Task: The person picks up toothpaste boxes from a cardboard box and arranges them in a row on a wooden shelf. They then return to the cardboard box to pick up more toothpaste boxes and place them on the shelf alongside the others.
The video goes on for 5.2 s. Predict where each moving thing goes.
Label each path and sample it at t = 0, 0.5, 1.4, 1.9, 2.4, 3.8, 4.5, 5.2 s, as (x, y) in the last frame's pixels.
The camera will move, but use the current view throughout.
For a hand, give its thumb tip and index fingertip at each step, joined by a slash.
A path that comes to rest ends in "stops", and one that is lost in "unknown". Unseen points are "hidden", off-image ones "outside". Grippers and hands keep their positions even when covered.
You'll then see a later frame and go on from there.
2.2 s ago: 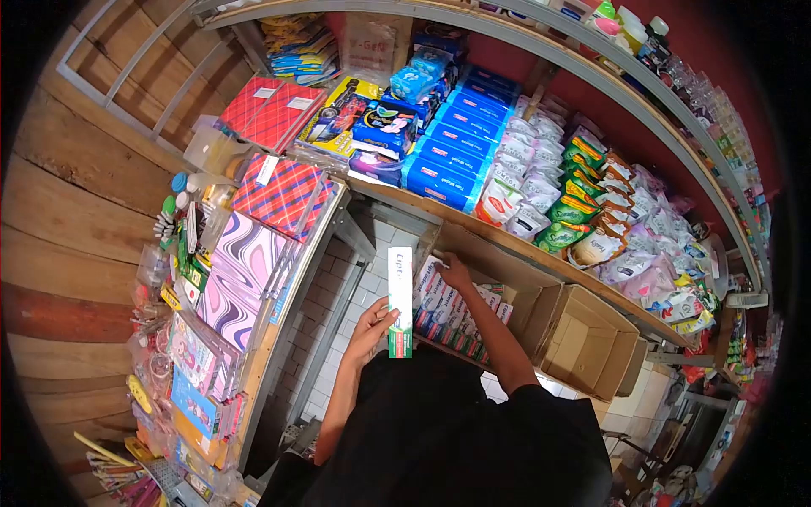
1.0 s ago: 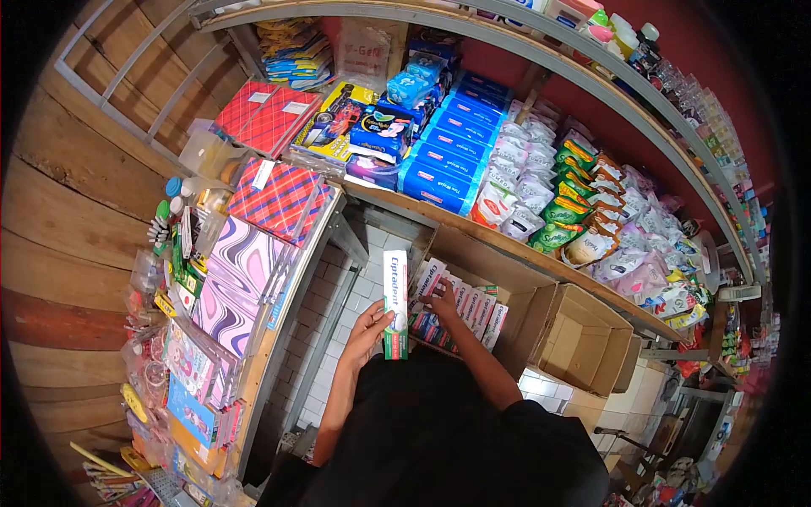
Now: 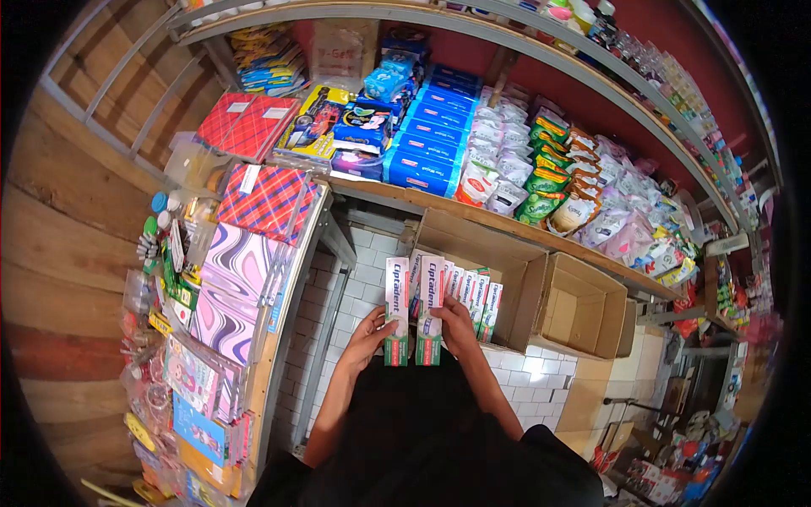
white and green Ciptadent toothpaste box: (397, 311) (393, 323) (338, 450) (331, 496) outside outside stops
white and green Ciptadent toothpaste box: (430, 311) (421, 327) (327, 487) outside outside outside outside outside
left hand: (396, 323)/(397, 308) (396, 338)/(391, 323) (343, 478)/(333, 468) outside outside outside outside outside
right hand: (433, 312)/(431, 291) (425, 319)/(415, 303) (338, 454)/(322, 448) outside/(306, 505) outside outside outside outside

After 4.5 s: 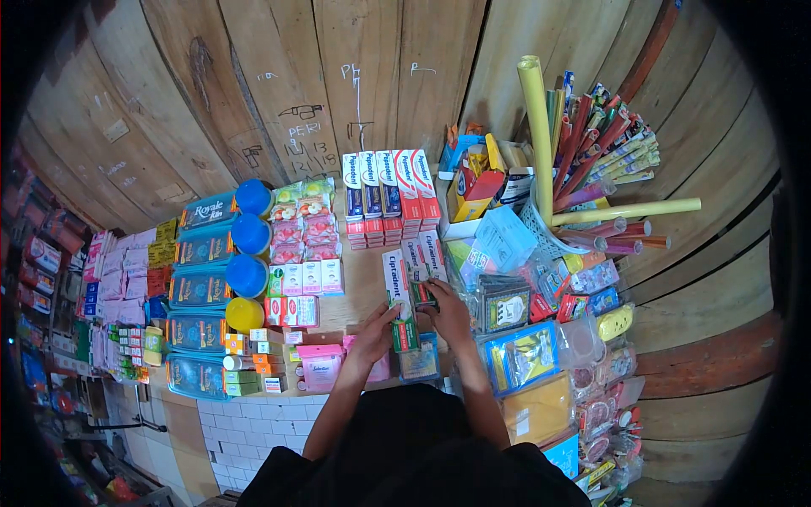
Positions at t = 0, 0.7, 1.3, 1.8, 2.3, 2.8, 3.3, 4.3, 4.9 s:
white and green Ciptadent toothpaste box: (399, 300) (391, 307) (422, 304) (420, 288) (419, 275) (418, 276) (426, 277) stops
white and green Ciptadent toothpaste box: (417, 274) (416, 276) (414, 257) hidden hidden hidden hidden hidden hidden
left hand: (395, 308)/(404, 301) (389, 315)/(394, 307) (420, 318)/(427, 309) (420, 308)/(425, 296) (419, 307)/(422, 295) (415, 308)/(419, 301) (423, 381)/(425, 385) (392, 455)/(386, 439) (392, 463)/(385, 451)
right hand: (424, 309)/(427, 284) (425, 318)/(423, 307) (427, 343)/(431, 308) (427, 336)/(427, 302) (428, 318)/(428, 290) (429, 319)/(428, 296) (432, 333)/(434, 331) (397, 473)/(390, 478) outside

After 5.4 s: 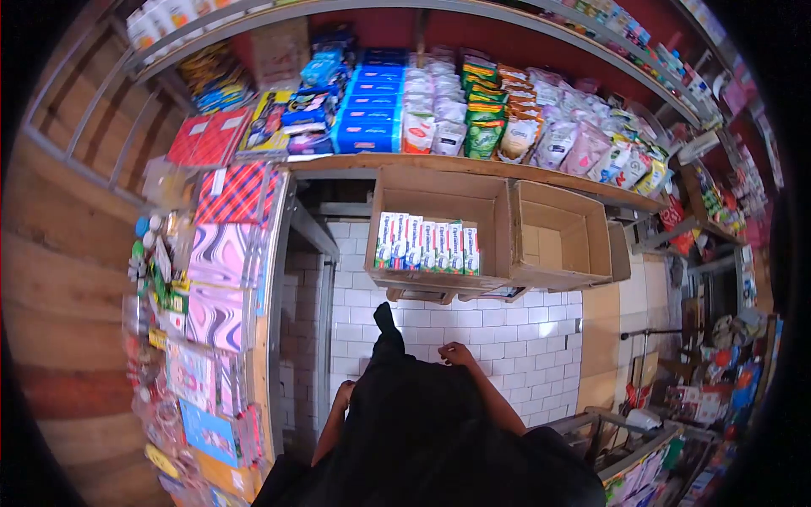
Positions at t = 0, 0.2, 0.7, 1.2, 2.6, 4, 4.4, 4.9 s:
white and green Ciptadent toothpaste box: (470, 250) (470, 250) (470, 250) (469, 262) (437, 218) (418, 226) (413, 223) (403, 221)
white and green Ciptadent toothpaste box: hidden hidden hidden hidden (476, 217) (474, 253) (474, 231) (430, 221)
left hand: (360, 379)/(361, 385) (351, 350)/(348, 355) (342, 298)/(340, 307) (351, 286)/(351, 296) (426, 212)/(428, 214) (417, 223)/(410, 218) (411, 220)/(406, 215) (398, 219)/(396, 214)
right hand: (436, 350)/(440, 352) (418, 324)/(418, 325) (460, 233)/(461, 235) (460, 262)/(467, 254) (432, 218)/(448, 210) (463, 262)/(477, 250) (464, 232)/(482, 230) (429, 226)/(442, 218)

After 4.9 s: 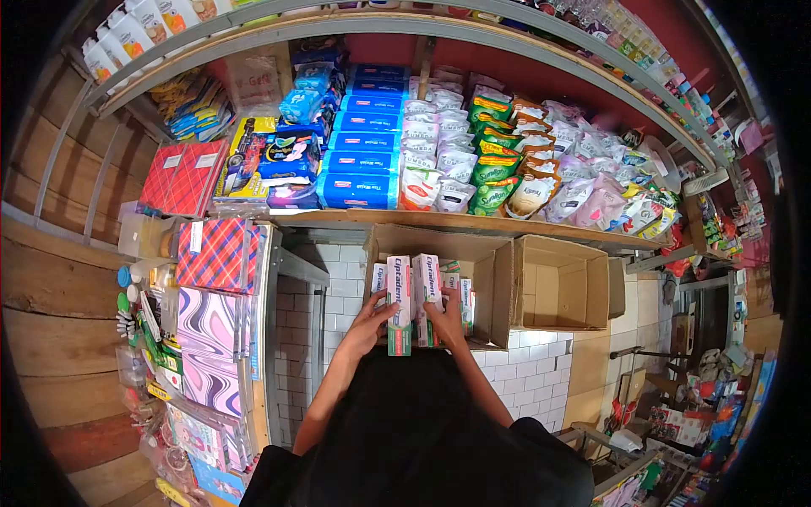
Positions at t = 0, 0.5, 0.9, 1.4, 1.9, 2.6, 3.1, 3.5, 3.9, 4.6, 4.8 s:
white and green Ciptadent toothpaste box: (399, 304) (378, 320) (377, 332) (368, 391) (358, 479) outside outside outside outside outside outside
white and green Ciptadent toothpaste box: (428, 299) (405, 324) (393, 336) (371, 413) outside outside outside outside outside hidden outside
left hand: (394, 306)/(391, 293) (370, 323)/(369, 308) (373, 341)/(366, 324) (371, 405)/(354, 395) (366, 495)/(347, 492) outside outside outside outside outside outside
right hand: (427, 304)/(441, 289) (404, 328)/(415, 311) (403, 342)/(404, 312) (401, 395)/(376, 365) (380, 489)/(345, 477) outside outside outside outside outside outside

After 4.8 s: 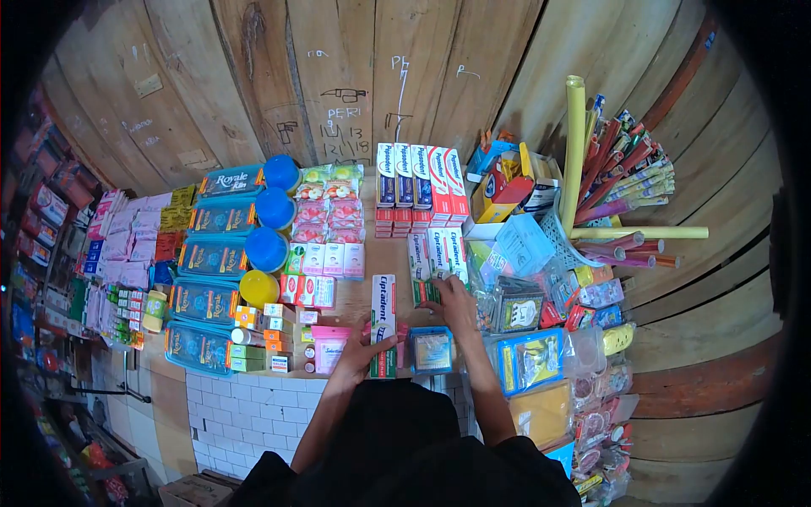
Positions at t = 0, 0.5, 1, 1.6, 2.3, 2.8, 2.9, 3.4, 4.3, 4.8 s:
white and green Ciptadent toothpaste box: (383, 326) (390, 318) (424, 296) (423, 267) (424, 268) (429, 270) (429, 270) (429, 270) (429, 270) hidden
left hand: (394, 340)/(382, 314) (396, 330)/(388, 305) (427, 303)/(431, 287) (421, 286)/(425, 277) (416, 295)/(418, 287) (434, 373)/(437, 377) (435, 393)/(432, 398) (415, 456)/(408, 451) (372, 458)/(362, 446) (398, 499)/(399, 491)
right hand: (428, 304)/(436, 282) (427, 306)/(434, 289) (425, 340)/(432, 296) (427, 307)/(434, 277) (427, 308)/(434, 286) (453, 337)/(449, 342) (455, 353)/(449, 366) (396, 444)/(394, 448) (313, 503)/(306, 500) outside

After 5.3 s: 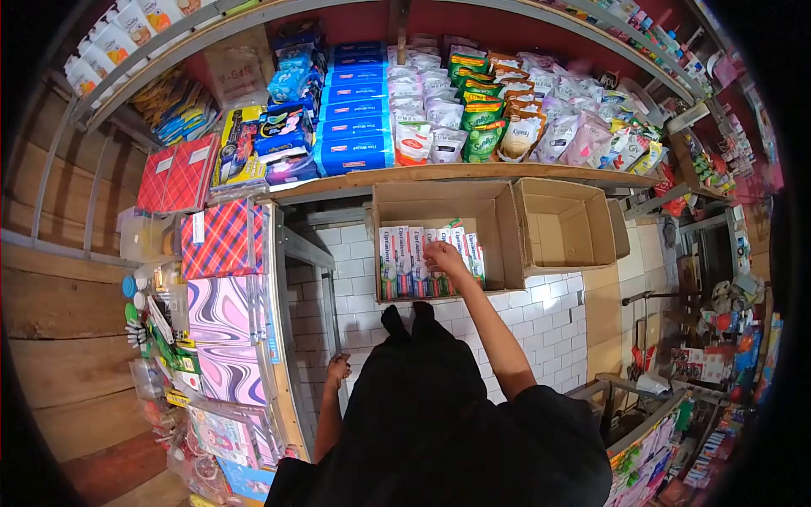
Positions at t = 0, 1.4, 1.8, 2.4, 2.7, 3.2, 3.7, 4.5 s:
white and blue Ciptadent toothpaste box: (417, 261) (425, 259) (418, 247) (393, 262) (386, 266) (382, 268) stops
white and blue Ciptadent toothpaste box: (403, 261) (403, 261) (403, 261) (403, 261) (403, 261) (407, 255) (409, 257) (418, 250)
left hand: (348, 353)/(348, 356) (344, 304)/(347, 306) (386, 257)/(385, 249) (391, 263)/(383, 251) (384, 271)/(377, 260) (379, 272)/(373, 262) stops
right hand: (424, 251)/(424, 253) (422, 264)/(432, 258) (419, 258)/(426, 248) (406, 239)/(409, 251) (397, 263)/(416, 254) (405, 265)/(412, 233) (403, 273)/(422, 246) (418, 259)/(417, 256)

